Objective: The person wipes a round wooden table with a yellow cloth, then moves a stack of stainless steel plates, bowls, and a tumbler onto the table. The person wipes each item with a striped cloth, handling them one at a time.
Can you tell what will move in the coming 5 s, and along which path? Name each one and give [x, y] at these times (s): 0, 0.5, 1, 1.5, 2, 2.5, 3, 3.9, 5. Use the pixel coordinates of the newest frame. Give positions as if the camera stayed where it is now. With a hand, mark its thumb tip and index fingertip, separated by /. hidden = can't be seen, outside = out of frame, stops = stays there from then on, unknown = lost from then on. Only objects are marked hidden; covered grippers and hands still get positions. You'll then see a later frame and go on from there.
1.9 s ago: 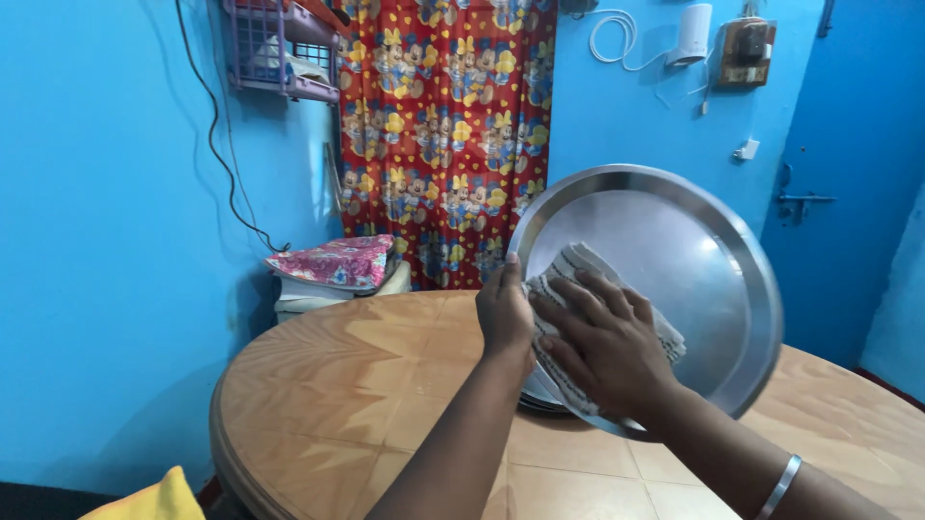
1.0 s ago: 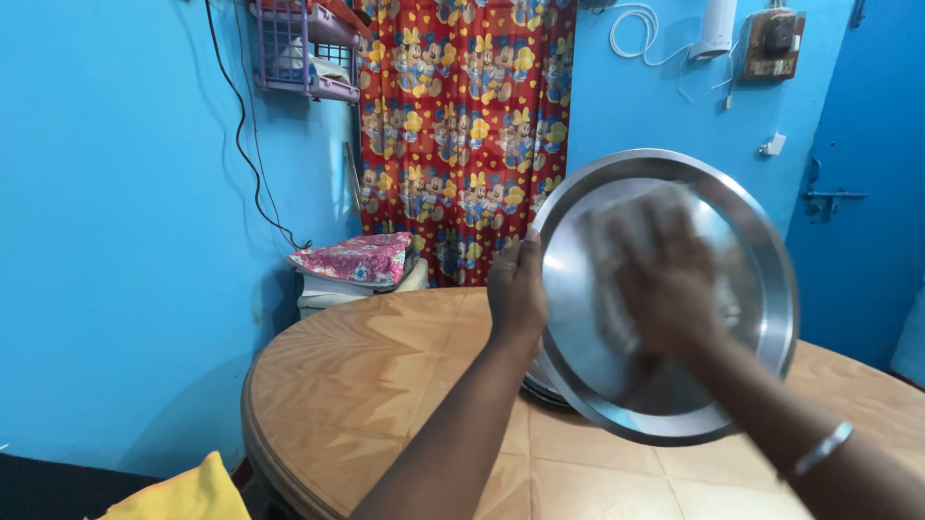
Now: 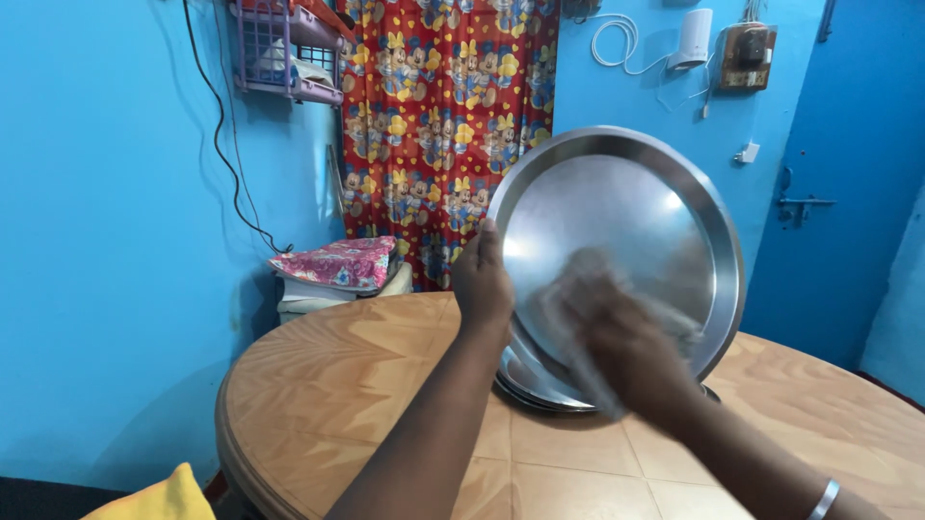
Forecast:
large stainless steel plate: [613, 269] [584, 251] [572, 236] [567, 253] [559, 258] [562, 267] [588, 233] [551, 244] [574, 272]
striped cloth: [607, 329] [609, 333] [587, 340] [613, 329] [695, 264] [628, 310] [638, 311] [614, 318] [607, 303]
left hand: [490, 220]/[514, 253] [467, 212]/[486, 252] [445, 216]/[462, 222] [439, 242]/[460, 248] [453, 288]/[463, 281] [514, 277]/[505, 271] [502, 251]/[509, 261] [439, 269]/[457, 261] [448, 252]/[481, 252]
right hand: [597, 348]/[570, 312] [610, 353]/[586, 308] [569, 376]/[558, 330] [588, 362]/[568, 330] [671, 296]/[655, 280] [613, 335]/[599, 299] [615, 340]/[597, 313] [601, 342]/[571, 317] [584, 298]/[570, 257]

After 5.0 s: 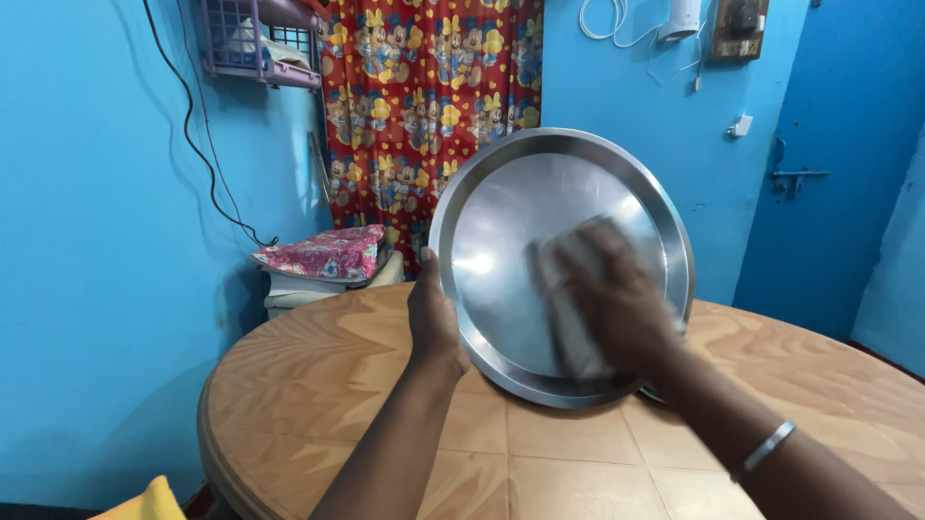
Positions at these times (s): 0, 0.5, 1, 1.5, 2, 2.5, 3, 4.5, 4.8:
large stainless steel plate: [561, 267] [562, 279] [558, 282] [580, 300] [582, 299] [552, 270] [546, 266] [613, 322] [616, 312]
striped cloth: [596, 300] [603, 263] [620, 253] [614, 237] [621, 228] [625, 308] [591, 340] [702, 235] [744, 287]
left hand: [424, 252]/[461, 249] [420, 259]/[457, 256] [423, 248]/[459, 252] [450, 253]/[485, 254] [462, 251]/[497, 254] [430, 242]/[460, 239] [431, 249]/[457, 243] [571, 231]/[559, 255] [539, 231]/[542, 256]
right hand: [571, 296]/[556, 252] [572, 265]/[559, 213] [585, 253]/[576, 204] [588, 221]/[580, 171] [617, 226]/[623, 169] [608, 302]/[593, 248] [580, 336]/[575, 282] [688, 210]/[694, 189] [757, 237]/[742, 236]

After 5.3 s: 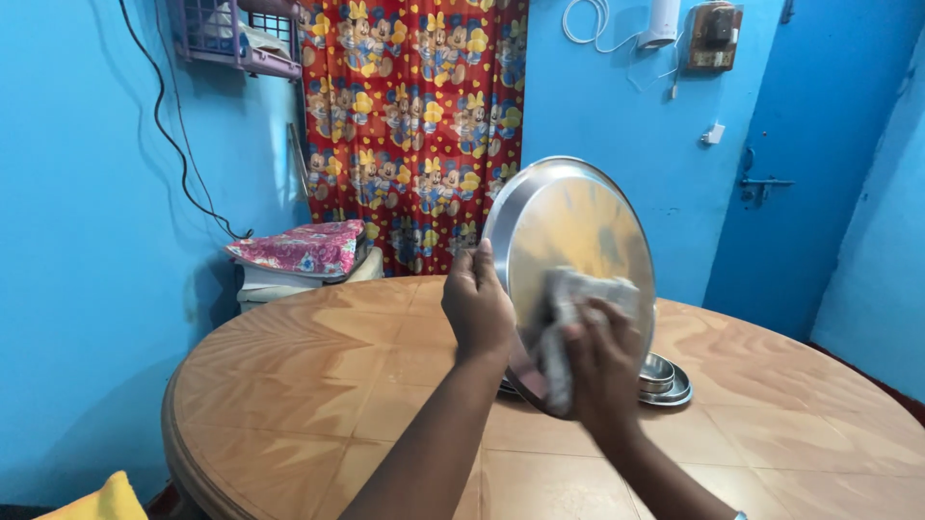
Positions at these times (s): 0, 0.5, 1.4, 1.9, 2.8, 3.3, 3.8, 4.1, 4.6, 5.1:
large stainless steel plate: [569, 286] [572, 311] [558, 384] [557, 367] [548, 370] [562, 362] [533, 363] [544, 379] [528, 368] [538, 375]
striped cloth: [582, 325] [550, 328] [589, 313] [647, 345] [641, 370] [599, 314] [624, 363] [562, 329] [618, 372] [570, 310]
left hand: [483, 243]/[498, 274] [479, 249]/[487, 281] [538, 301]/[525, 313] [512, 301]/[501, 303] [489, 294]/[488, 299] [520, 288]/[526, 295] [468, 300]/[468, 307] [511, 293]/[514, 299] [470, 299]/[475, 301] [513, 293]/[510, 291]
right hand: [572, 333]/[576, 309] [541, 340]/[535, 302] [574, 293]/[567, 268] [653, 294]/[637, 286] [656, 323]/[649, 312] [599, 280]/[587, 256] [638, 316]/[631, 303] [548, 303]/[532, 279] [638, 326]/[628, 314] [574, 281]/[562, 252]

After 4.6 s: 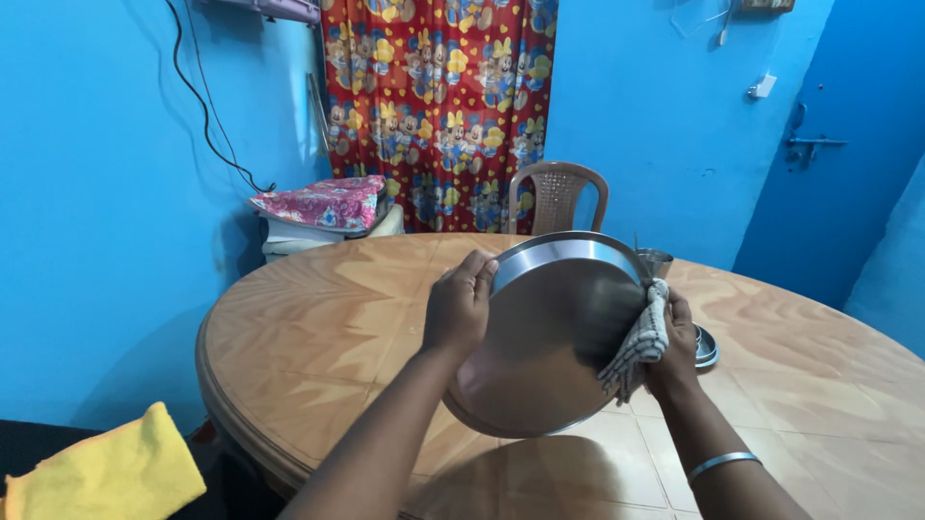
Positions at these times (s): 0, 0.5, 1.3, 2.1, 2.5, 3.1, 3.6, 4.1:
large stainless steel plate: [548, 334] [558, 340] [525, 341] [533, 338] [538, 334] [536, 336] [535, 331] [534, 329]
striped cloth: [640, 341] [595, 276] [558, 298] [513, 372] [544, 382] [542, 416] [541, 401] [531, 365]
left hand: [492, 261]/[496, 264] [537, 256]/[532, 254] [485, 260]/[486, 264] [486, 250]/[486, 251] [501, 252]/[500, 253] [490, 252]/[491, 254] stops
right hand: [664, 295]/[654, 283] [601, 245]/[589, 215] [563, 288]/[559, 250] [524, 382]/[498, 350] [555, 388]/[528, 357] [554, 429]/[531, 394] [546, 416]/[525, 388] [534, 381]/[520, 345]

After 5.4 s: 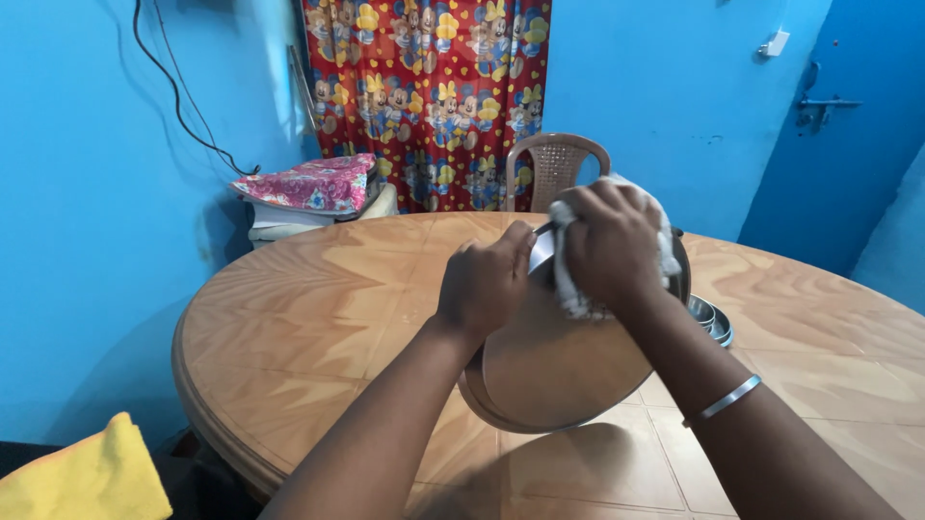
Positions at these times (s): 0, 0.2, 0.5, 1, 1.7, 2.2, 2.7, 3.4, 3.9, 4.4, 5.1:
large stainless steel plate: [571, 325] [567, 316] [556, 316] [575, 317] [579, 312] [570, 310] [597, 303] [560, 242] [571, 237] [610, 265] [655, 315]
striped cloth: [600, 248] [615, 263] [643, 373] [671, 282] [669, 291] [633, 398] [753, 293] [652, 280] [654, 285] [669, 242] [621, 233]
left hand: [533, 239]/[529, 236] [526, 242]/[523, 242] [488, 249]/[486, 253] [540, 254]/[532, 254] [525, 250]/[520, 262] [445, 258]/[454, 277] [479, 271]/[499, 268] [458, 234]/[476, 231] [464, 228]/[481, 237] [479, 223]/[517, 245] [554, 235]/[577, 242]
right hand: [573, 219]/[560, 206] [628, 207]/[612, 197] [658, 322]/[643, 325] [683, 231]/[675, 225] [700, 250]/[679, 243] [685, 350]/[666, 340] [741, 301]/[752, 283] [615, 274]/[603, 243] [625, 270]/[596, 234] [652, 222]/[635, 181] [596, 229]/[581, 183]

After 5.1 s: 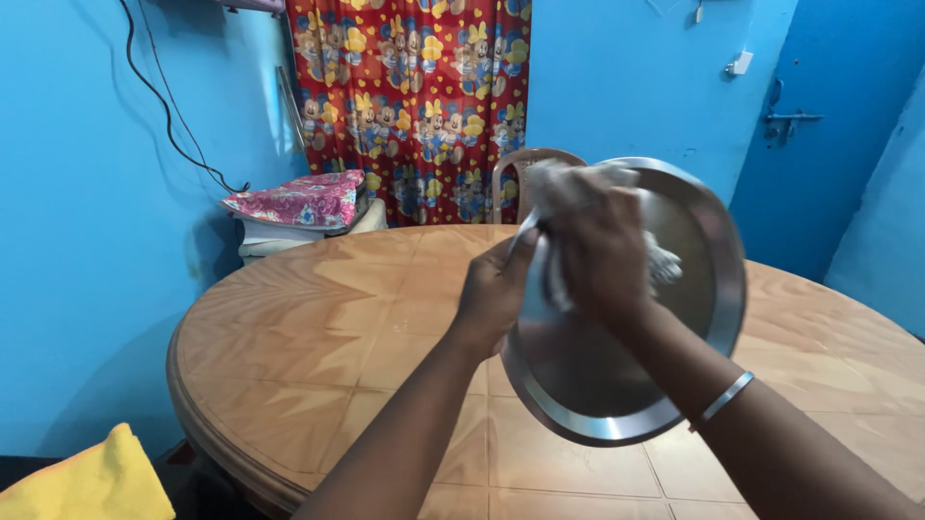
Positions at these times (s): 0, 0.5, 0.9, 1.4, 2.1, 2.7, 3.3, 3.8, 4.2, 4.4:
large stainless steel plate: [623, 302] [611, 307] [614, 292] [600, 290] [602, 276] [616, 301] [622, 271] [626, 274] [595, 259] [598, 247]
striped cloth: [590, 228] [666, 241] [633, 192] [680, 265] [680, 209] [651, 207] [599, 279] [604, 259] [683, 220] [591, 307]
left hand: [531, 232]/[553, 239] [564, 288]/[557, 288] [593, 246]/[585, 227] [574, 232]/[571, 239] [545, 216]/[547, 234] [548, 209]/[552, 247] [483, 219]/[515, 244] [480, 223]/[516, 241] [462, 213]/[496, 228] [459, 210]/[491, 220]
right hand: [568, 226]/[553, 184] [685, 185]/[685, 172] [603, 165]/[598, 139] [718, 203]/[717, 193] [696, 148]/[699, 137] [655, 146]/[651, 138] [554, 272]/[543, 239] [554, 262]/[537, 216] [635, 219]/[629, 169] [556, 338]/[527, 299]

